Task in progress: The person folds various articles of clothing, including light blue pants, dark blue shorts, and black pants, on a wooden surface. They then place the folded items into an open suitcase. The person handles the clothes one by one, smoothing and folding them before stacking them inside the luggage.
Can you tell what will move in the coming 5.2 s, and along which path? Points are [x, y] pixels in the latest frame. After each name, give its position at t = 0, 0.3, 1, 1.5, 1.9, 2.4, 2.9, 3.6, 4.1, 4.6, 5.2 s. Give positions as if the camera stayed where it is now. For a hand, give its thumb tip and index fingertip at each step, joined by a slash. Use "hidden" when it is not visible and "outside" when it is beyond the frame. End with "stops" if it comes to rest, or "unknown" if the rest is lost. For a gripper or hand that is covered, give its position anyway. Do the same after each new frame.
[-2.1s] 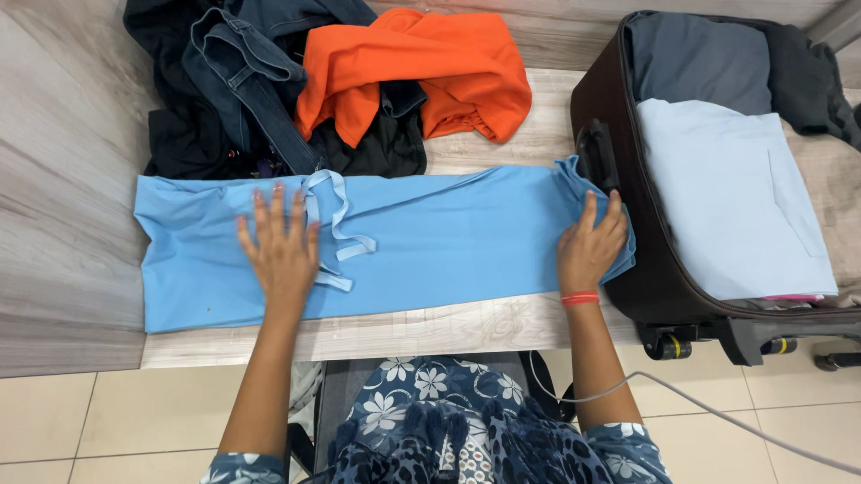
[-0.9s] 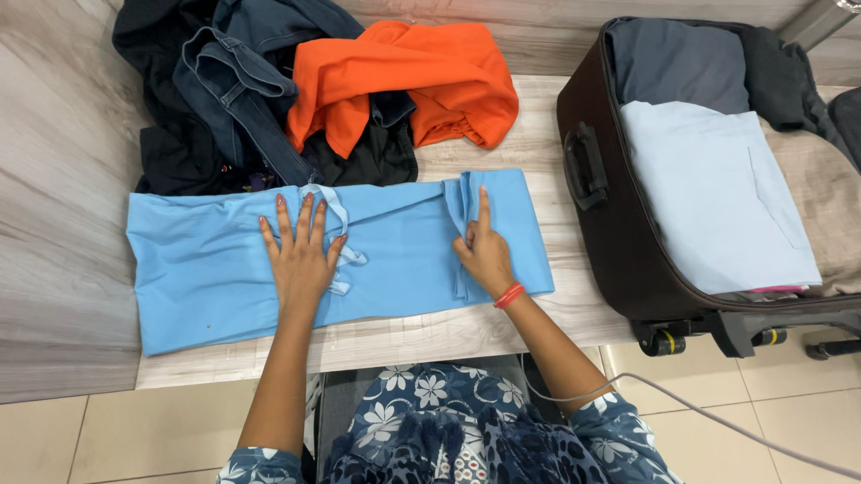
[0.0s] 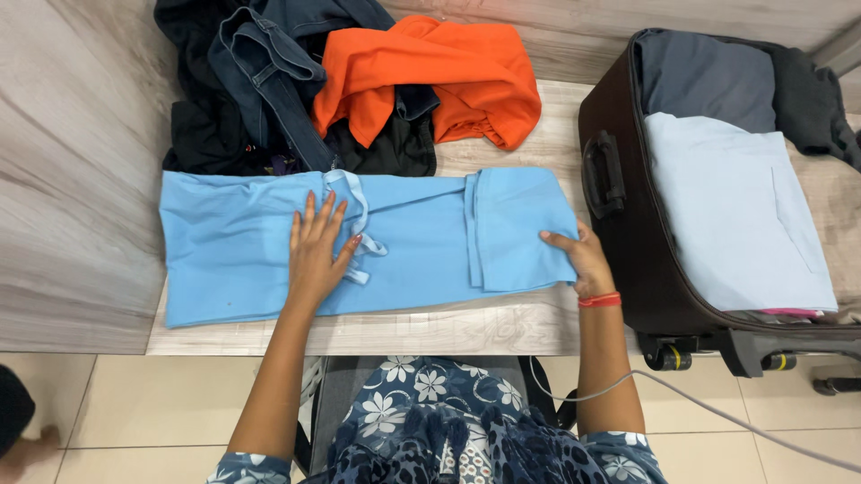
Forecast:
light blue pants: [370, 242] [421, 254] [374, 255] [356, 262] [360, 265] [354, 258] [448, 269] [438, 269] [445, 273] [435, 279] [503, 219]
left hand: [361, 237]/[346, 201] [381, 258]/[382, 230] [409, 194]/[394, 176] [405, 240]/[413, 197] [449, 266]/[430, 222] [426, 267]/[428, 243] [323, 258]/[278, 248] [368, 246]/[376, 262] [406, 254]/[382, 248] [386, 252]/[362, 243] [443, 197]/[439, 183]
right hand: [542, 235]/[551, 218] [594, 219]/[614, 184] [453, 265]/[456, 230] [473, 269]/[492, 249] [460, 198]/[462, 201] [467, 226]/[483, 233] [572, 223]/[552, 226] [394, 286]/[392, 256] [490, 241]/[484, 226] [434, 263]/[448, 223] [534, 249]/[572, 199]

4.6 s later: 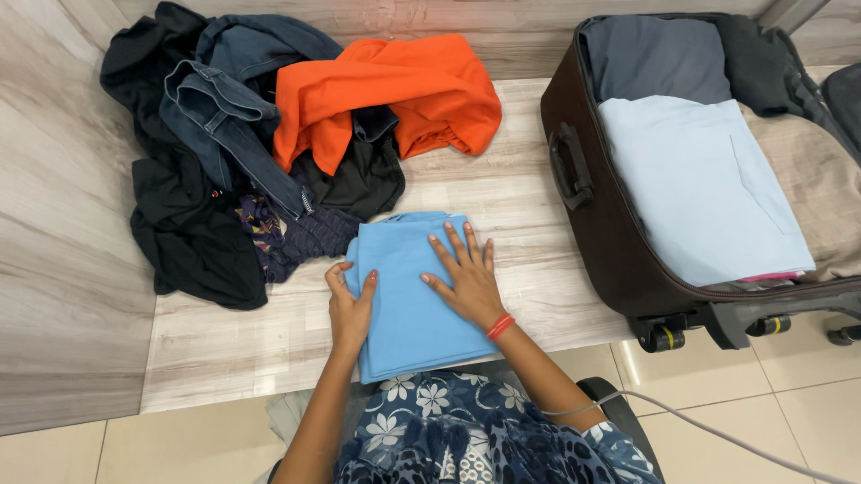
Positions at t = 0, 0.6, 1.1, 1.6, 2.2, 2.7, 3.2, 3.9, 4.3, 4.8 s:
light blue pants: [420, 296] [462, 234] outside [683, 50] [659, 61] [661, 62] [669, 39] [659, 64] stops
navy heathered top: [312, 237] [312, 237] [312, 237] [312, 237] [312, 237] [312, 237] [312, 237] [312, 237] [301, 241] [285, 251]
left hand: [374, 274]/[350, 269] [418, 215]/[414, 201] outside [649, 44]/[618, 2] [668, 65]/[653, 27] [668, 77]/[647, 38] [653, 125]/[630, 69] [387, 190]/[371, 156] [347, 226]/[348, 217] [362, 241]/[347, 224]
right hand: [422, 278]/[431, 237] [511, 253]/[544, 198] [709, 124]/[774, 24] [746, 31]/[774, 12] [676, 51]/[686, 16] [661, 64]/[677, 24] [672, 86]/[695, 43] [455, 203]/[445, 162] [385, 253]/[392, 202] [419, 219]/[413, 204]

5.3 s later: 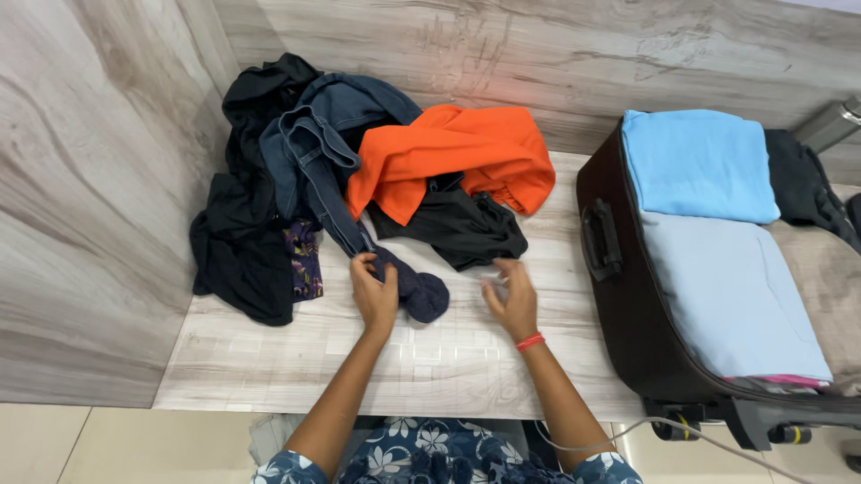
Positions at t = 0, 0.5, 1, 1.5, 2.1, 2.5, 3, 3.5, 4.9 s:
navy heathered top: [410, 285] [474, 248] [641, 240] [533, 280] [419, 273] [410, 276] [397, 278] [451, 298] [538, 259]
left hand: [390, 262]/[373, 257] [463, 288]/[452, 246] [448, 245]/[432, 208] [354, 228]/[354, 218] [470, 316]/[467, 288] [412, 279]/[401, 266] [470, 280]/[463, 296] [447, 290]/[443, 285] [441, 244]/[443, 237]
right hand: [484, 281]/[496, 261] [522, 290]/[521, 263] [845, 360]/[819, 302] [768, 301]/[683, 227] [543, 290]/[552, 271] [518, 308]/[529, 300] [479, 325]/[484, 293] [578, 280]/[577, 270] [671, 254]/[666, 195]

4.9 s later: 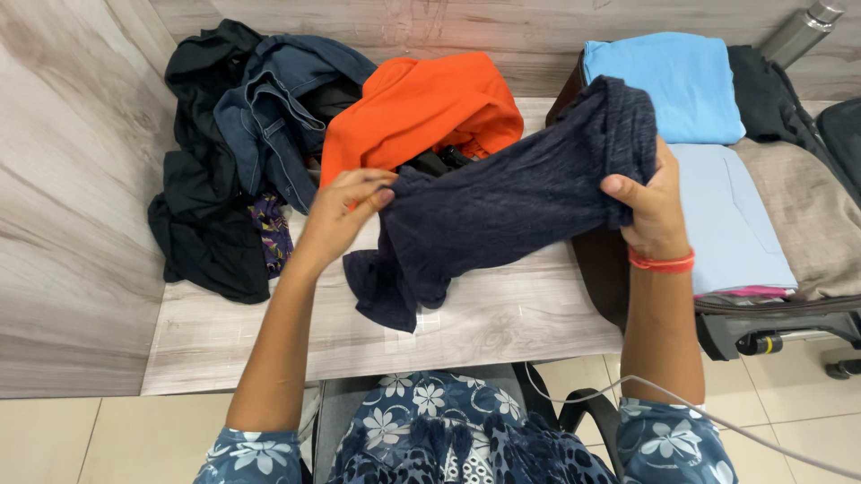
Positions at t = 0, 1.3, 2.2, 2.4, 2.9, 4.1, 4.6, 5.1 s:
navy heathered top: [498, 204] [447, 225] [458, 192] [469, 208] [447, 220] [480, 140] [526, 118] [411, 123]
left hand: [390, 198]/[394, 191] [315, 209]/[296, 183] [303, 159]/[308, 106] [297, 178]/[300, 143] [316, 134]/[328, 135] outside outside unknown
right hand: [609, 173]/[604, 114] [623, 138]/[621, 131] [633, 175]/[627, 126] [646, 178]/[653, 151] [564, 137]/[560, 138] [452, 247]/[462, 237] [454, 215]/[475, 212] [555, 205]/[554, 199]

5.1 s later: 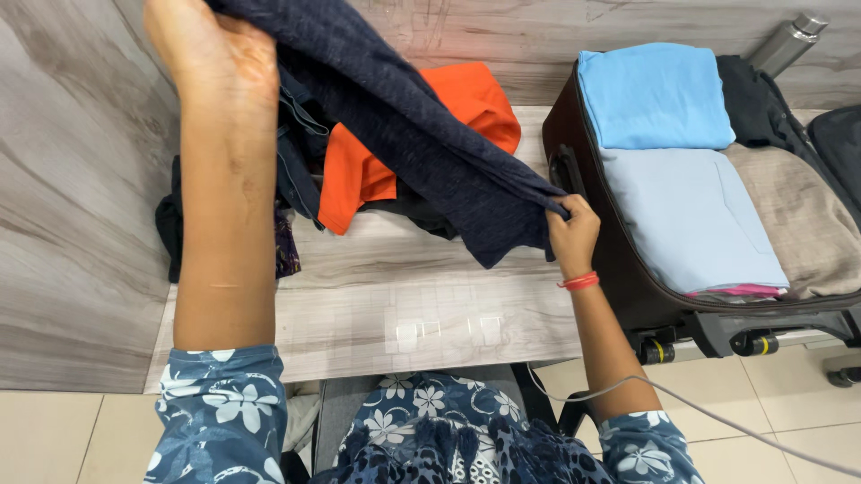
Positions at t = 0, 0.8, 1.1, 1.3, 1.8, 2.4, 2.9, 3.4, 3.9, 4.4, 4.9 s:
navy heathered top: [410, 128] [389, 277] [395, 287] [401, 284] [436, 280] [429, 286] [411, 288] [458, 289] [494, 255] [687, 202] [806, 64]
right hand: [553, 205]/[552, 199] [546, 323]/[527, 301] [491, 290]/[497, 259] [486, 263]/[500, 235] [517, 254]/[532, 236] [509, 258]/[505, 248] [447, 277]/[444, 266] [478, 279]/[490, 277] [505, 259]/[512, 216] [720, 176]/[728, 137] [840, 58]/[846, 41]

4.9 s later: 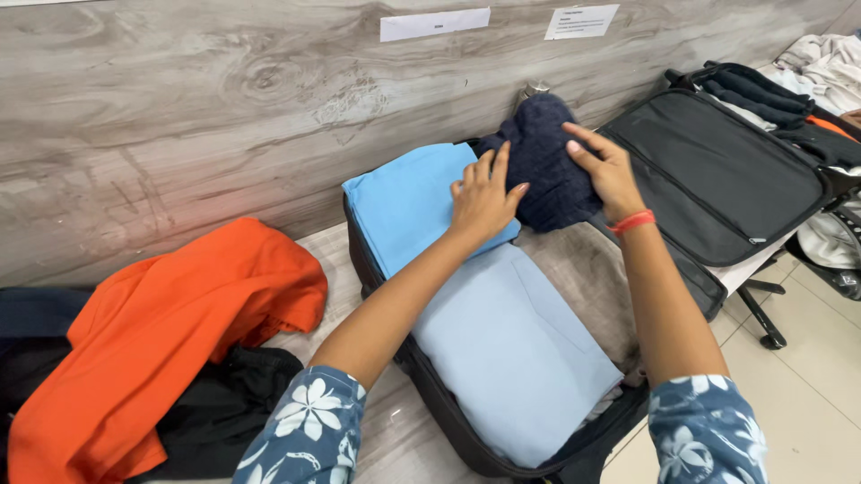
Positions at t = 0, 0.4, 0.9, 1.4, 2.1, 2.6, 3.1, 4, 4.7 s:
navy heathered top: [545, 164] [509, 178] [504, 183] [516, 194] [515, 191] [515, 178] [504, 211] stops
black pants: [229, 410] [229, 410] [229, 410] [229, 410] [229, 410] [229, 410] [229, 410] [237, 422] [284, 460]
left hand: [520, 191]/[502, 150] [494, 219]/[475, 184] [469, 248]/[485, 217] [471, 266]/[486, 224] [493, 226]/[475, 191] [481, 220]/[472, 190] [399, 361]/[395, 316] outside/[185, 457] outside/[158, 475]
right hand: [566, 156]/[565, 138] [495, 190]/[497, 158] [492, 191]/[495, 171] [485, 182]/[478, 161] [477, 174]/[476, 164] [513, 176]/[525, 170] [490, 221]/[511, 211] [195, 465]/[207, 409] [319, 476]/[319, 459]

